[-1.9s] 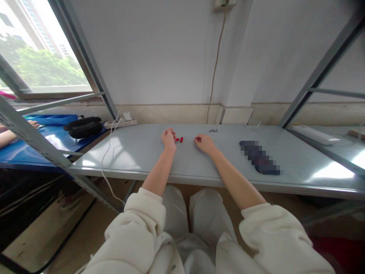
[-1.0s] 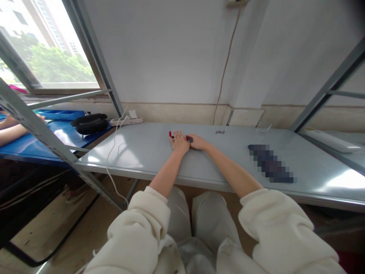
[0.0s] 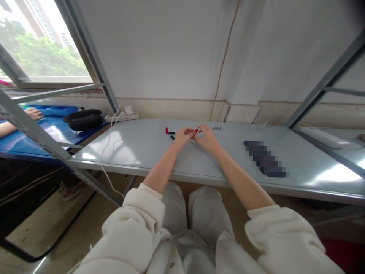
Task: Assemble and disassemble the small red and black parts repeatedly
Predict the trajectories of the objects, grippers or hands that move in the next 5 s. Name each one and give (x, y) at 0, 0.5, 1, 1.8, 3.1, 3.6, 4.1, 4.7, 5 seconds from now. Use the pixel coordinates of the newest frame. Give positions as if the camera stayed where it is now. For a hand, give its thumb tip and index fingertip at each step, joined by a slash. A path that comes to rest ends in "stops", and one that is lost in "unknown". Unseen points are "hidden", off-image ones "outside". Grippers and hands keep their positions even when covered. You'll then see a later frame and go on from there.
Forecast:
small red cylindrical part: (196, 131) (195, 129) (198, 131) (194, 130) (195, 136) (205, 127) stops
left hand: (197, 132)/(195, 132) (193, 128)/(193, 130) (196, 130)/(196, 131) (192, 127)/(191, 127) (194, 132)/(195, 133) (191, 136)/(191, 137) (191, 138)/(192, 140) (181, 128)/(183, 125) (175, 127)/(176, 123)
right hand: (194, 136)/(194, 125) (201, 128)/(201, 126) (202, 128)/(201, 136) (199, 132)/(197, 132) (194, 138)/(194, 140) (205, 130)/(205, 131) (203, 131)/(204, 131) (206, 132)/(206, 133) (205, 133)/(207, 133)

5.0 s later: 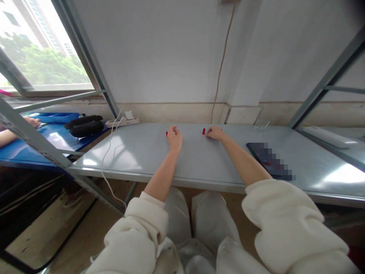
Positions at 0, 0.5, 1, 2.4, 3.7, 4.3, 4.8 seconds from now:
small red cylindrical part: hidden hidden (191, 131) (195, 132) (194, 139) (196, 140) (207, 135)
left hand: (175, 130)/(176, 127) (181, 140)/(179, 136) (191, 133)/(190, 131) (193, 132)/(192, 131) (195, 134)/(193, 136) (197, 135)/(194, 139) (191, 139)/(191, 141)
right hand: (206, 136)/(207, 135) (199, 138)/(200, 140) (201, 133)/(201, 136) (200, 133)/(200, 132) (195, 138)/(195, 140) (193, 144)/(196, 145) (207, 140)/(209, 141)

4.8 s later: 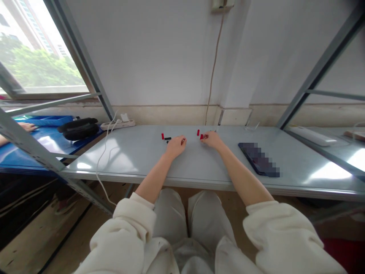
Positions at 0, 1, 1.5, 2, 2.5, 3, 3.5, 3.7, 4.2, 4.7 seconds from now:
small black cylindrical part: (168, 142) (168, 142) (168, 142) (168, 142) (168, 142) (171, 142) (177, 143) (183, 139) (188, 139) (188, 139)
left hand: (186, 140)/(186, 142) (186, 142)/(186, 144) (182, 139)/(182, 140) (172, 139)/(172, 140) (165, 141)/(166, 139) (168, 145)/(171, 141) (176, 145)/(177, 144) (184, 143)/(183, 141) (190, 139)/(187, 138) (189, 138)/(186, 138)
right hand: (202, 141)/(203, 141) (199, 138)/(200, 138) (204, 138)/(203, 139) (202, 138)/(203, 139) (203, 141)/(207, 138) (196, 139)/(199, 142) (204, 144)/(207, 145) (201, 145)/(204, 148) (193, 136)/(195, 143) (192, 137)/(195, 143)

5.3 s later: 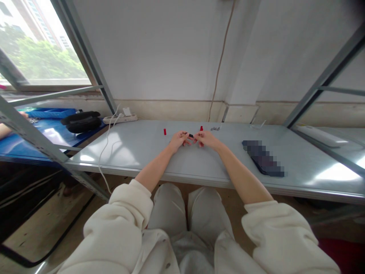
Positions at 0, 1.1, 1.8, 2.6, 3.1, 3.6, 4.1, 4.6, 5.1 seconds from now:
small black cylindrical part: (191, 136) (191, 135) (200, 133) stops
small black cylindrical part: (170, 133) (170, 133) (170, 133) (170, 133) (170, 133) (181, 135) (193, 136) (195, 132) (194, 132)
left hand: (191, 133)/(188, 135) (195, 138)/(192, 137) (202, 136)/(201, 136) (202, 136)/(201, 137) (190, 136)/(189, 133) (178, 140)/(176, 139) (196, 133)/(193, 136) (194, 133)/(193, 133) (192, 129)/(191, 136)
right hand: (192, 136)/(194, 140) (210, 141)/(210, 141) (206, 137)/(207, 138) (205, 137)/(206, 137) (206, 139)/(209, 139) (202, 137)/(205, 141) (194, 132)/(196, 139) (197, 128)/(198, 135) (196, 128)/(197, 135)

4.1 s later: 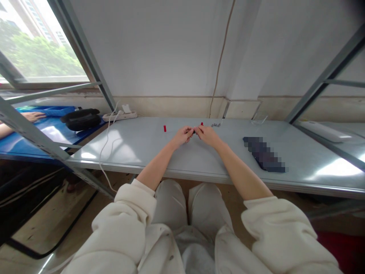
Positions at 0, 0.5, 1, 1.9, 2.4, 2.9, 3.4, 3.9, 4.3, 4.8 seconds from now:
small black cylindrical part: (193, 132) (195, 128) (194, 128) (190, 125) (189, 124) (188, 124) (201, 131) stops
left hand: (197, 129)/(194, 133) (194, 129)/(193, 129) (192, 125)/(192, 132) (189, 123)/(188, 128) (191, 125)/(191, 124) (191, 128)/(190, 127) (202, 135)/(201, 135) stops
right hand: (195, 128)/(196, 135) (198, 124)/(199, 132) (197, 125)/(198, 132) (195, 131)/(193, 128) (194, 132)/(192, 128) (205, 135)/(205, 135) (210, 136)/(211, 136) (207, 136)/(209, 136) stops

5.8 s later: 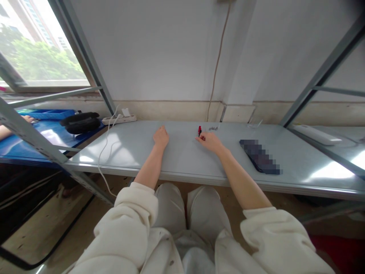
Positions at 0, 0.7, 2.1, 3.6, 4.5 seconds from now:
small red cylindrical part: hidden (186, 133) (186, 132) (199, 137) (200, 136)
left hand: (164, 131)/(165, 128) (184, 130)/(189, 134) (188, 133)/(187, 134) (201, 141)/(199, 141) (200, 140)/(201, 137)
right hand: (197, 138)/(199, 141) (191, 136)/(192, 139) (192, 139)/(191, 137) (206, 142)/(207, 142) (207, 141)/(208, 141)

